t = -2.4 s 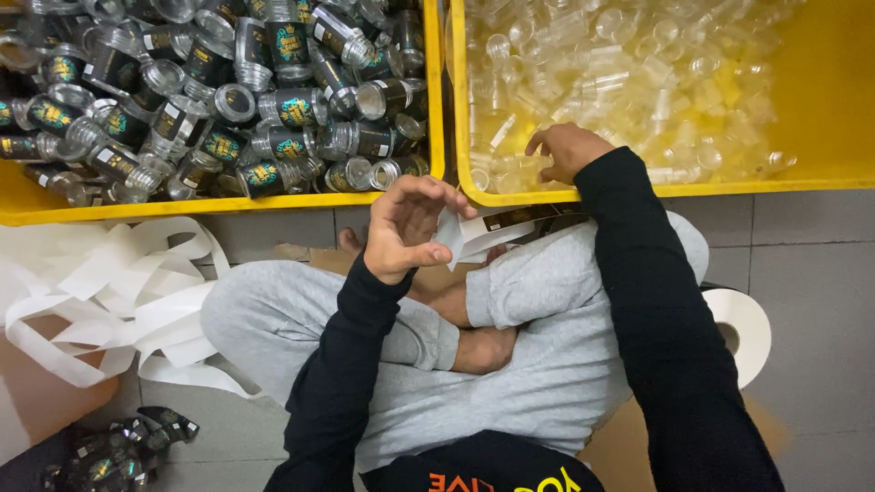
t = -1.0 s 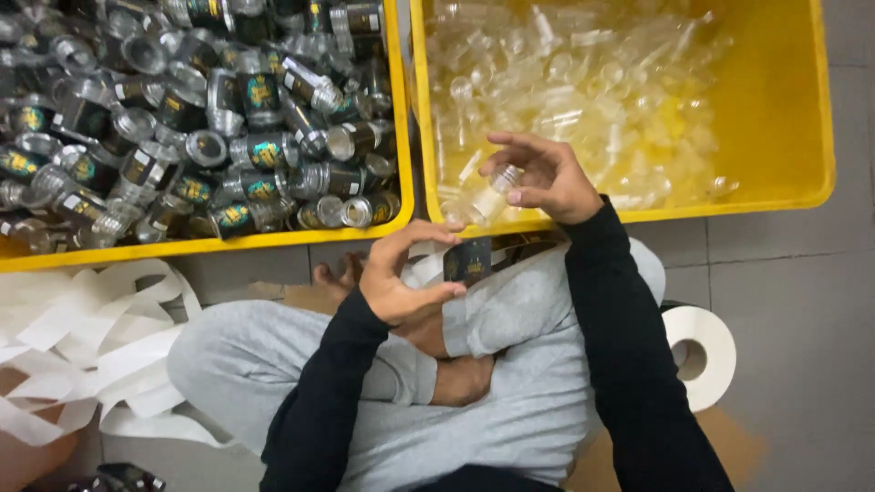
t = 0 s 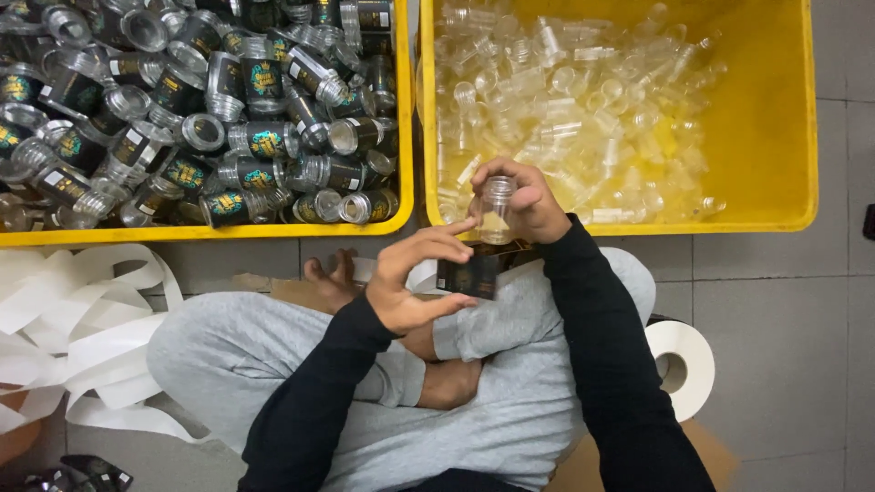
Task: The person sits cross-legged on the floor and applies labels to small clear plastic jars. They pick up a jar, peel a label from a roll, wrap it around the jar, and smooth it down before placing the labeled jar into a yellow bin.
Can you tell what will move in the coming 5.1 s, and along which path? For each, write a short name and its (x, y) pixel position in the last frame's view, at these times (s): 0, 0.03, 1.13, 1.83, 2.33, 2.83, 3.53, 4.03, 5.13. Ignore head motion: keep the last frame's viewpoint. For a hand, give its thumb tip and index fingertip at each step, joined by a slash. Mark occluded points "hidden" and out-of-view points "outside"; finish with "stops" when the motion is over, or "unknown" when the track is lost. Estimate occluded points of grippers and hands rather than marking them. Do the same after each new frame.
small clear plastic jar: (495, 209) (493, 211) (483, 199) (476, 198) (481, 202) stops
black printed label: (468, 275) (471, 276) (441, 232) (438, 230) (432, 221) (436, 223) stops
left hand: (475, 300)/(467, 259) (478, 302)/(471, 262) (438, 249)/(433, 225) (440, 248)/(434, 225) (435, 243)/(422, 219) (438, 243)/(427, 220) (436, 239)/(433, 217) (442, 240)/(441, 220) (439, 240)/(439, 221)
right hand: (537, 201)/(475, 176) (535, 201)/(473, 178) (496, 202)/(478, 146) (500, 216)/(473, 152) (485, 230)/(481, 155) (478, 261)/(474, 161) (457, 246)/(463, 162) (452, 237)/(456, 155) (469, 235)/(472, 162)

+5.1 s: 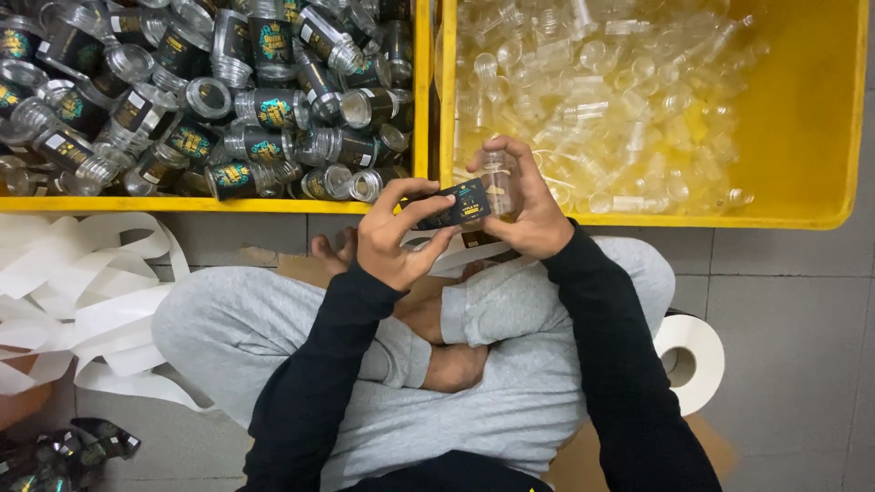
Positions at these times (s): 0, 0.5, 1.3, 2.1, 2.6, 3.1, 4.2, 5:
small clear plastic jar: (500, 184) (494, 187) (486, 191) (480, 192) (480, 194) (479, 194) (479, 193) (471, 210)
black printed label: (455, 205) (454, 204) (455, 207) (457, 209) (459, 211) (458, 209) (457, 208) (474, 222)
left hand: (453, 223)/(455, 203) (451, 220)/(452, 200) (451, 221)/(457, 207) (452, 218)/(459, 209) (452, 221)/(460, 211) (452, 219)/(457, 209) (451, 218)/(456, 205) (468, 236)/(452, 192)
right hand: (483, 218)/(490, 142) (482, 227)/(486, 147) (507, 215)/(482, 152) (505, 205)/(474, 157) (501, 207)/(474, 159) (498, 211)/(475, 160) (494, 214)/(474, 162) (493, 223)/(465, 158)

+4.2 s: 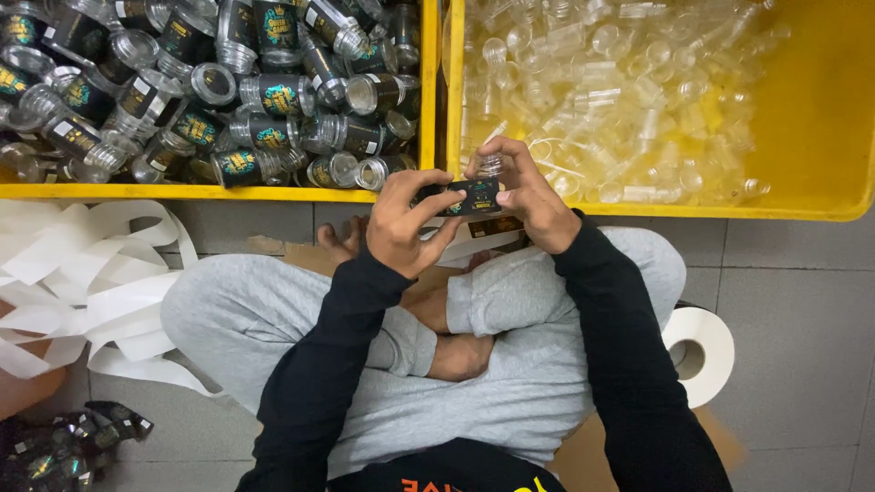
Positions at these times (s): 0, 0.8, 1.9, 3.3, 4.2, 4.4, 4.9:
small clear plastic jar: (488, 183) (479, 200) (467, 220) (458, 209) (454, 203) (459, 204) (461, 208)
black printed label: (465, 198) (482, 212) (471, 232) (465, 218) (463, 212) (468, 209) (470, 211)
left hand: (458, 209)/(464, 195) (476, 227)/(460, 181) (477, 215)/(455, 215) (466, 197)/(445, 207) (462, 197)/(451, 210) (466, 202)/(456, 211) (472, 212)/(460, 210)
right hand: (503, 204)/(483, 151) (501, 214)/(474, 146) (491, 238)/(447, 170) (481, 215)/(452, 177) (476, 198)/(448, 178) (484, 188)/(449, 178) (487, 191)/(450, 187)

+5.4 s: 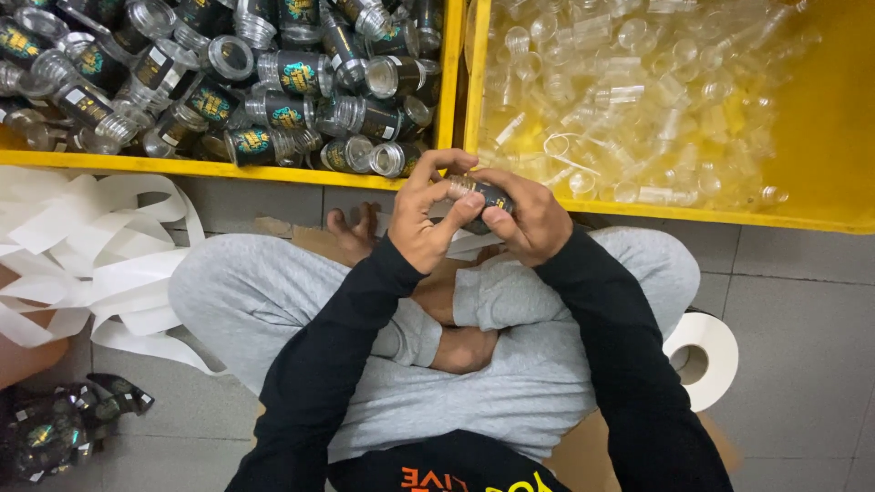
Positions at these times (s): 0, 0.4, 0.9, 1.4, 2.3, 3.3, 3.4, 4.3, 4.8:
small clear plastic jar: (480, 198) (477, 200) (479, 199) (477, 196) (502, 187) (492, 184) (492, 191) (503, 202) (502, 222)
black printed label: (488, 202) (485, 204) (490, 203) (488, 199) (510, 199) (497, 196) (492, 205) (498, 214) (499, 235)
left hand: (481, 196)/(479, 208) (481, 197)/(483, 203) (497, 216)/(487, 200) (495, 216)/(480, 204) (495, 226)/(464, 148) (479, 199)/(458, 200) (484, 205)/(464, 204) (477, 198)/(468, 202) (481, 218)/(471, 219)
right hand: (488, 210)/(473, 175) (498, 204)/(468, 178) (503, 190)/(466, 182) (493, 197)/(464, 179) (552, 173)/(494, 164) (539, 186)/(499, 171) (505, 251)/(532, 118) (473, 228)/(510, 167) (474, 276)/(500, 187)

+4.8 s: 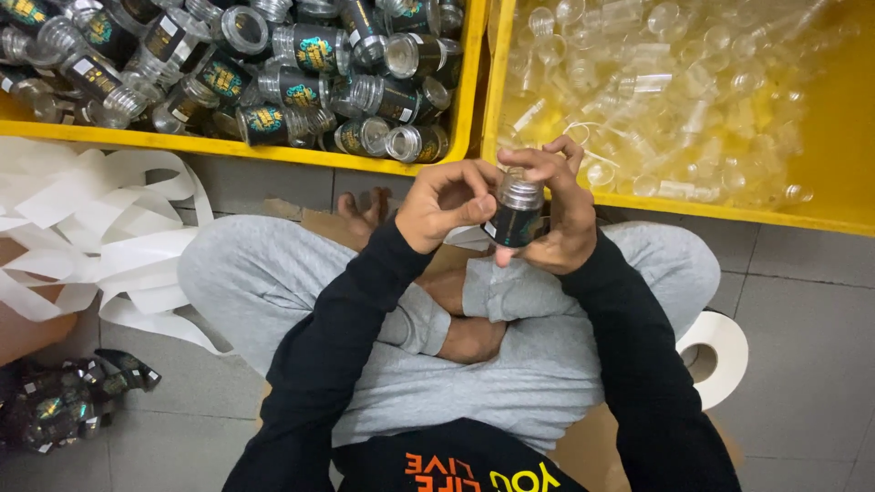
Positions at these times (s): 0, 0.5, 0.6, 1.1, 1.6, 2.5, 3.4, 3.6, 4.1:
small clear plastic jar: (517, 210) (516, 223) (517, 222) (511, 219) (493, 161) (490, 167) (491, 177) (490, 180) (496, 185)
black printed label: (513, 224) (520, 234) (521, 231) (515, 227) (503, 164) (499, 168) (500, 179) (500, 180) (504, 185)
left hand: (493, 206)/(483, 206) (494, 231)/(488, 178) (499, 232)/(487, 181) (485, 224)/(496, 167) (485, 174)/(477, 146) (496, 185)/(493, 153) (490, 206)/(494, 161) (503, 202)/(500, 158) (503, 201)/(502, 160)
right hand: (485, 265)/(517, 174) (537, 287)/(497, 177) (545, 284)/(495, 176) (531, 278)/(488, 176) (540, 169)/(534, 185) (509, 185)/(515, 199) (508, 189)/(526, 205) (505, 186)/(517, 210) (511, 193)/(519, 205)

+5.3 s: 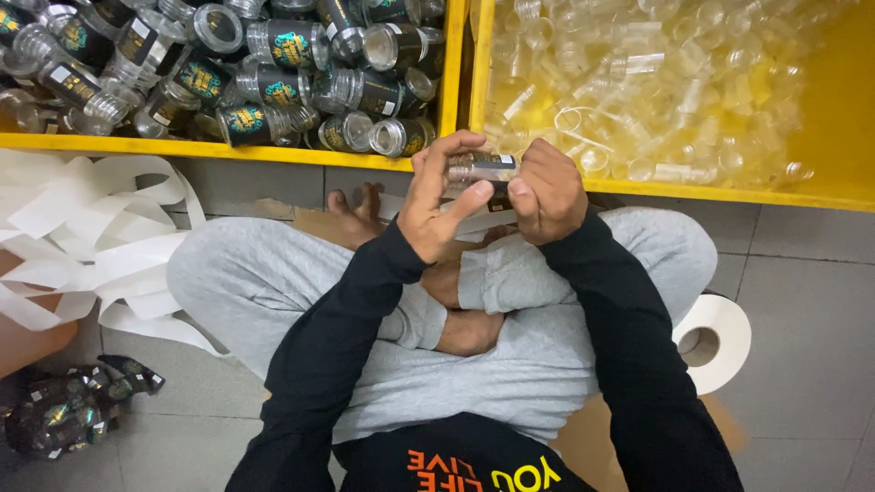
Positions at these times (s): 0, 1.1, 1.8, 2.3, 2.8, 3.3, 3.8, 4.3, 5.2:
white backing strip with black labels: (491, 213) (491, 213) (491, 213) (491, 213) (499, 210) (472, 214) (441, 179) (503, 139) (500, 193)
left hand: (487, 186)/(483, 136) (487, 180)/(479, 135) (312, 107)/(238, 44) (459, 179)/(464, 153) (471, 222)/(471, 192) (444, 193)/(460, 183) (383, 160)/(381, 142) (444, 160)/(414, 129) (512, 234)/(506, 175)
right hand: (513, 184)/(511, 197) (534, 161)/(525, 188) (540, 156)/(543, 195) (541, 141)/(539, 190) (508, 142)/(526, 172) (504, 155)/(502, 162) (455, 224)/(464, 182) (529, 190)/(526, 157) (512, 179)/(509, 178)

